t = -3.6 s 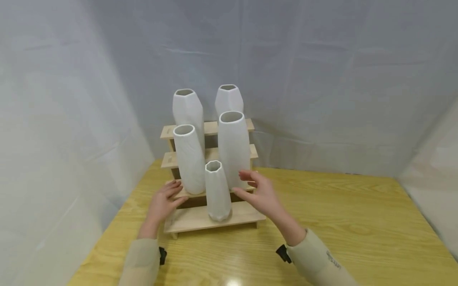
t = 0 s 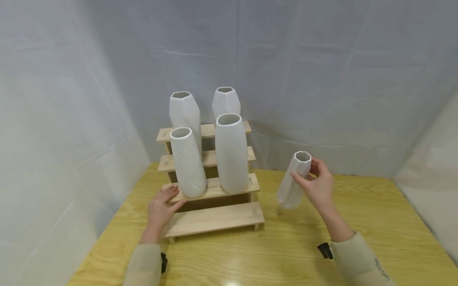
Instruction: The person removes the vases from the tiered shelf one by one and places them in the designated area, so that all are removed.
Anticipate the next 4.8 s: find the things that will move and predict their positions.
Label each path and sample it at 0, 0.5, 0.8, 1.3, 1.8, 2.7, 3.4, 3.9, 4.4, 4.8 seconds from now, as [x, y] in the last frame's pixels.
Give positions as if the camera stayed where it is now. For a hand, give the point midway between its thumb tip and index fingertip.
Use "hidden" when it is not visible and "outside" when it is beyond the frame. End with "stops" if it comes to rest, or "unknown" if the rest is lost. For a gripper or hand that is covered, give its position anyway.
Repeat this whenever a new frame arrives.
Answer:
small white ribbed vase: [294, 181] [315, 183] [333, 184] [354, 184] [368, 183] stops
right hand: [291, 166] [314, 168] [332, 168] [355, 169] [370, 168] [371, 166] [369, 165] [369, 165] [370, 163] [327, 163]

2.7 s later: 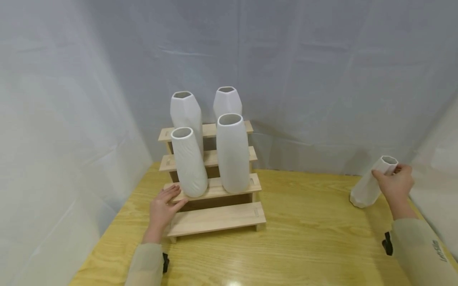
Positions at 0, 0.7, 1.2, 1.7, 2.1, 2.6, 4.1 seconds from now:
right hand: [374, 167] [372, 166] [372, 166] [373, 164] [330, 164] [279, 163] [234, 156]

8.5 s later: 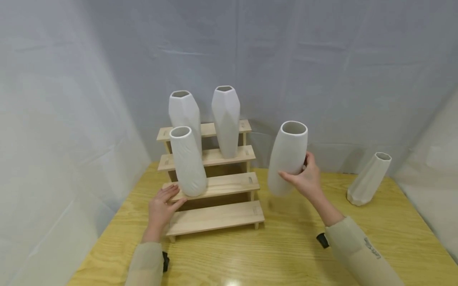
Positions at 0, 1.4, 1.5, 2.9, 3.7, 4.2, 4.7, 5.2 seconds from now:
large white rounded vase: [287, 159] [322, 167] [324, 167] [338, 169] stops
right hand: [282, 161] [316, 168] [317, 168] [330, 170] stops

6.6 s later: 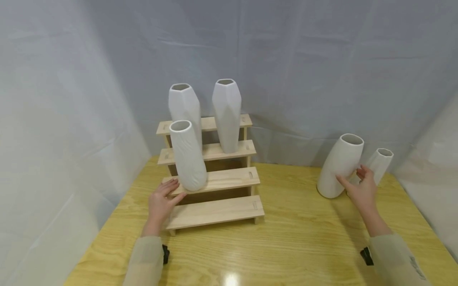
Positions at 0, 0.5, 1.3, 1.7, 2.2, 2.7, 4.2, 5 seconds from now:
right hand: [341, 169] [334, 172] [301, 166] [283, 165] [265, 167] [246, 167] [207, 165] [190, 158]

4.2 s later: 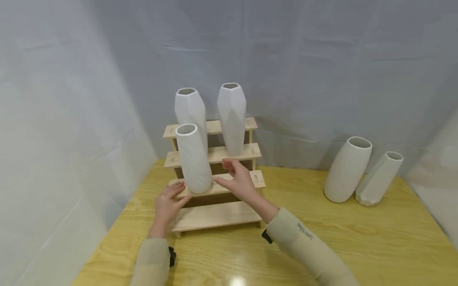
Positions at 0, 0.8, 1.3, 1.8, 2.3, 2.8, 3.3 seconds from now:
white textured vase: [194, 158] [194, 158] [194, 158] [194, 158] [196, 158] [198, 159] [205, 158]
right hand: [213, 168] [196, 160] [191, 159] [191, 159] [192, 160] [194, 161] [201, 160]

